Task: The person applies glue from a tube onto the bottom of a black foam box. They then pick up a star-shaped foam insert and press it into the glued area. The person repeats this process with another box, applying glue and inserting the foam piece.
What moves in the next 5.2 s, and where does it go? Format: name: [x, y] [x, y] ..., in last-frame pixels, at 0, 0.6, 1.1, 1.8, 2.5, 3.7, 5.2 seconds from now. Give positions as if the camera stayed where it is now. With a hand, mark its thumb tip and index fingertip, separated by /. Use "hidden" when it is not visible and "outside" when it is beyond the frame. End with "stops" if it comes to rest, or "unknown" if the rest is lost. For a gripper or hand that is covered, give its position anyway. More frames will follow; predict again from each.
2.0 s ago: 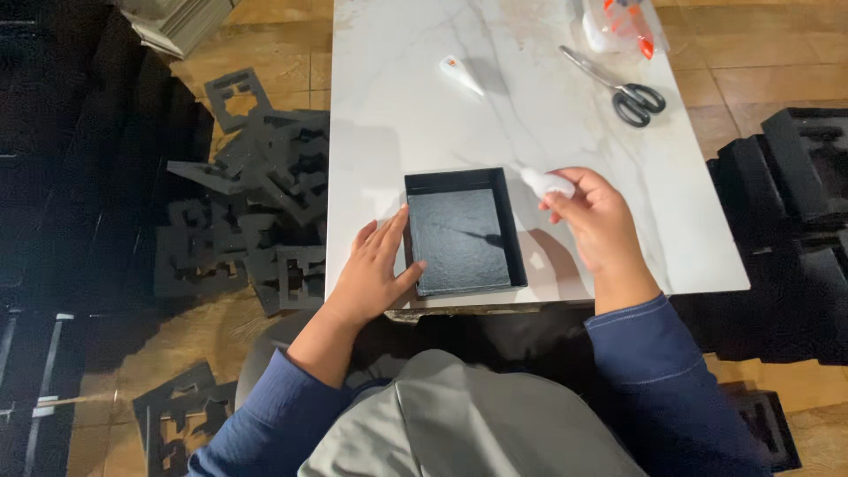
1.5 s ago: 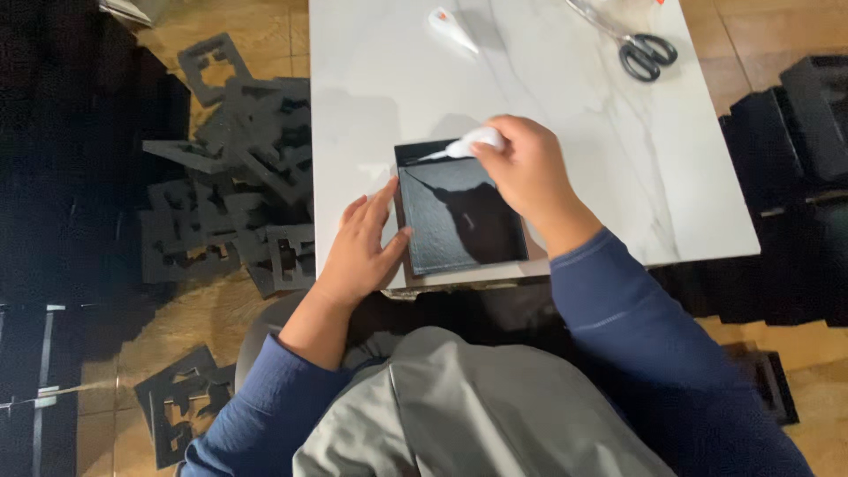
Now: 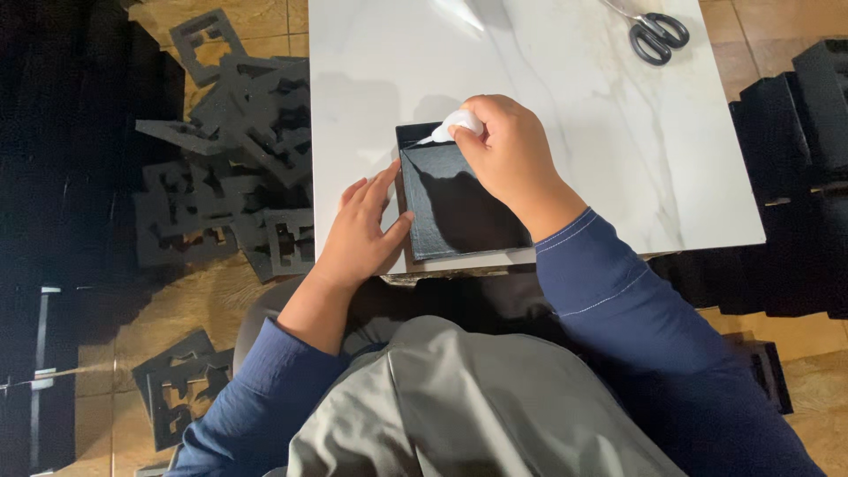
white glue bottle with long nozzle: [458, 126] [468, 159] [460, 141] [473, 215] [504, 141] [533, 131] [545, 198]
right hand: [459, 126]/[466, 119] [466, 161]/[473, 155] [463, 144]/[465, 139] [472, 216]/[475, 210] [502, 145]/[510, 134] [530, 134]/[542, 131] [547, 198]/[563, 207]

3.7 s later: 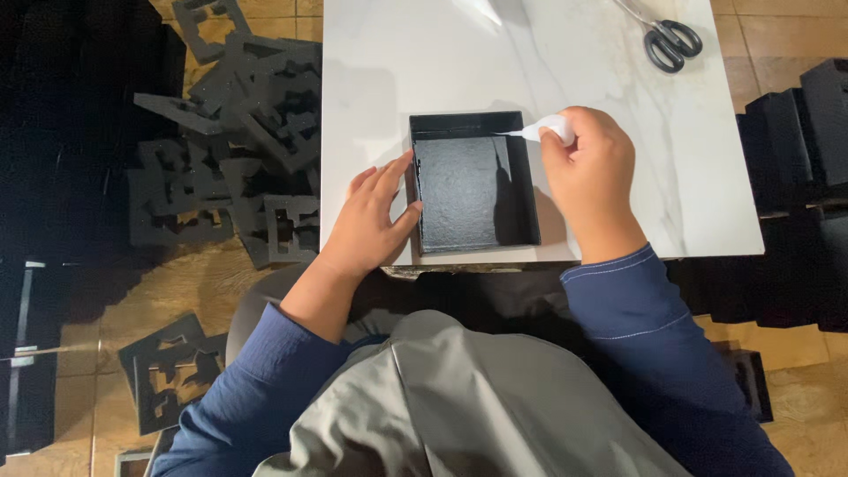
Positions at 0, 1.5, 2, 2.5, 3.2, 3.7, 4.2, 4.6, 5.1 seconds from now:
black open box: [473, 183] [469, 182] [473, 186] [461, 176] [461, 195] stops
white glue bottle with long nozzle: [550, 130] [555, 198] [620, 189] [633, 180] [524, 128] [528, 129] [563, 159] [533, 134] [588, 149]
left hand: [419, 209]/[409, 157] [420, 210]/[408, 154] [427, 154]/[418, 100] [374, 215]/[375, 180] [391, 196]/[391, 166] [395, 198]/[391, 165] stops
right hand: [546, 133]/[559, 130] [561, 197]/[577, 207] [627, 182]/[628, 184] [636, 177]/[644, 183] [521, 127]/[527, 124] [529, 127]/[541, 125] [566, 158]/[579, 167] [537, 131]/[547, 133] [589, 151]/[598, 142]

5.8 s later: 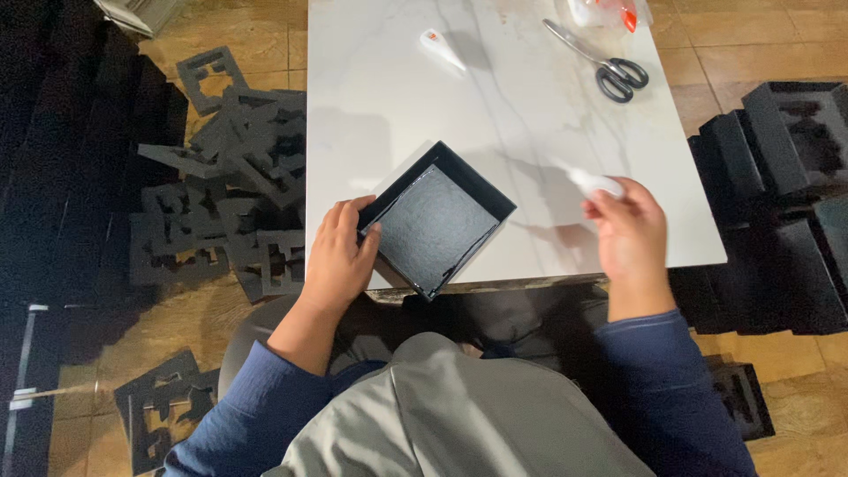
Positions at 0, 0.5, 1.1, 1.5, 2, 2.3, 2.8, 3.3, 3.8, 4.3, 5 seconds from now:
black open box: [435, 220] [435, 219] [435, 219] [436, 218] [434, 219] [435, 218] [439, 211] [454, 184] [454, 191] stops
white glue bottle with long nozzle: [596, 184] [481, 164] [506, 164] [634, 179] [636, 187] stops
gray foam insert with star cutout: [281, 261] [281, 261] [281, 261] [281, 261] [281, 261] [281, 261] [281, 261] [281, 261] [281, 261] [270, 266] [143, 241]
left hand: [376, 228]/[372, 199] [377, 228]/[372, 200] [377, 228]/[373, 198] [379, 227]/[375, 197] [378, 226]/[374, 198] [378, 229]/[374, 197] [382, 232]/[376, 198] [388, 238]/[384, 194] [218, 235]/[208, 220] [253, 241]/[261, 251] [67, 281]/[72, 249]
right hand: [592, 193]/[606, 180] [487, 169]/[485, 159] [513, 167]/[509, 155] [625, 188]/[639, 185] [625, 196]/[643, 198] [619, 201]/[643, 198] [486, 247]/[490, 235] [510, 146]/[531, 124] [238, 239]/[233, 226] [260, 236]/[265, 240] [239, 267]/[194, 262]

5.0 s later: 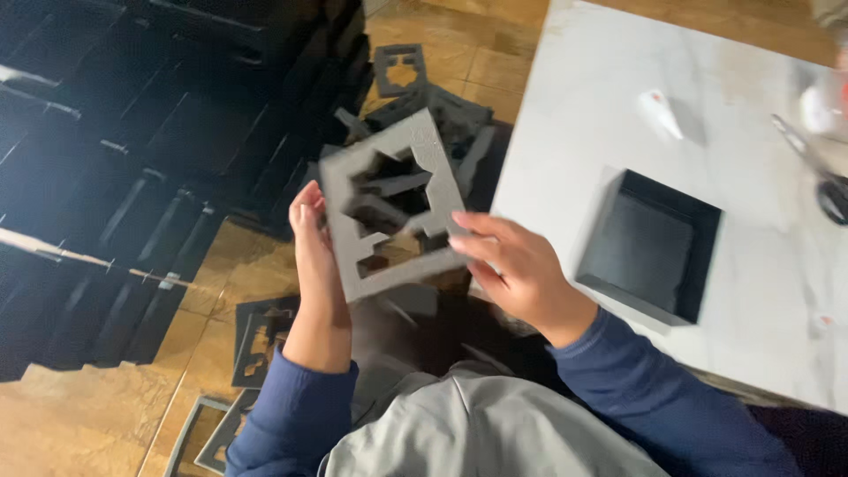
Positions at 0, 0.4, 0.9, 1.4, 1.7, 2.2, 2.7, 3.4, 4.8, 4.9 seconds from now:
gray foam insert with star cutout: [395, 205] [575, 207] [728, 247] [675, 262] [682, 271] [668, 284] [660, 283] [675, 274] [656, 269] [649, 265]
left hand: [308, 213]/[315, 187] [492, 264]/[467, 199] [628, 288]/[652, 230] [632, 309]/[620, 250] [618, 312]/[609, 255] [627, 320]/[607, 263] [625, 314]/[601, 261] [625, 313]/[631, 277] [649, 315]/[625, 253] [649, 308]/[616, 249]
right hand: [465, 258]/[446, 242] [608, 306]/[616, 292] [724, 320]/[758, 294] [702, 322]/[713, 303] [707, 336]/[735, 304] [713, 340]/[722, 309] [706, 334]/[710, 305] [719, 338]/[722, 316] [661, 296]/[692, 269] [652, 287]/[676, 269]

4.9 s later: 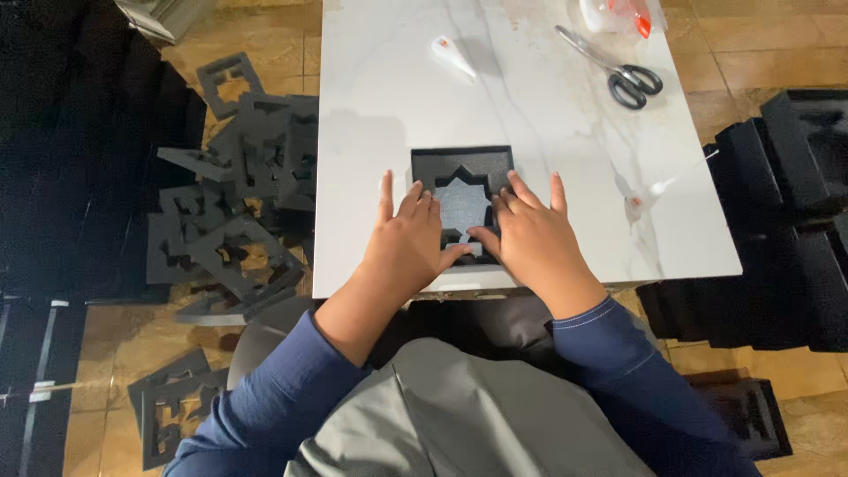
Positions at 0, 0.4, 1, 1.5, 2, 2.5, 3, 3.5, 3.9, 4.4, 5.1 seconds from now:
left hand: [474, 248]/[435, 202] [474, 220]/[443, 173] [471, 215]/[447, 172] stops
right hand: [470, 228]/[495, 202] [472, 210]/[476, 168] [474, 208]/[471, 168] [474, 204]/[471, 170] [476, 202]/[470, 169] [482, 199]/[470, 168] [486, 196]/[472, 169] [482, 196]/[468, 164] [476, 204]/[465, 168] [484, 200]/[467, 165] [486, 200]/[467, 170]

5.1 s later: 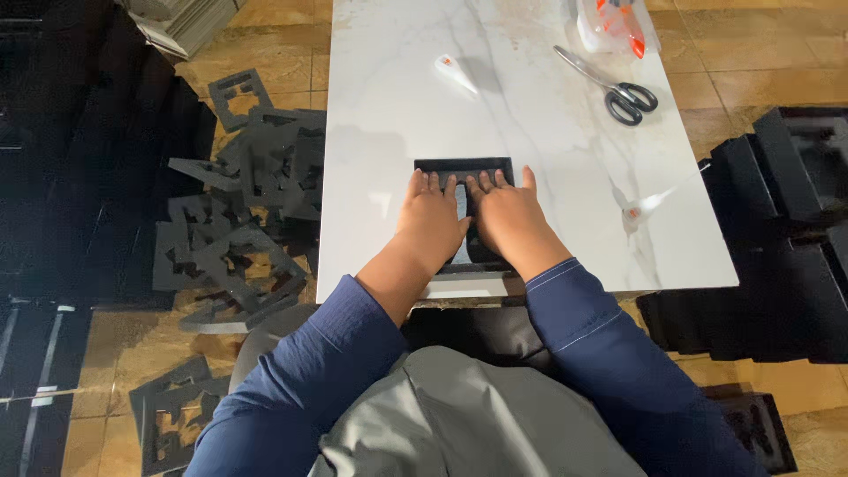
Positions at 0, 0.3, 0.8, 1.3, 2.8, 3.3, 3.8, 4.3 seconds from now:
left hand: [470, 219]/[451, 179] [471, 216]/[452, 175] [463, 239]/[435, 211] [462, 242]/[437, 220] [472, 268]/[438, 238] [454, 281]/[447, 253] [457, 276]/[456, 268] [466, 234]/[450, 187]
right hand: [488, 210]/[469, 181] [486, 204]/[473, 176] [487, 229]/[493, 213] [481, 226]/[493, 214] [494, 257]/[500, 242] [502, 273]/[507, 258] [486, 279]/[490, 273] [502, 282]/[513, 273]

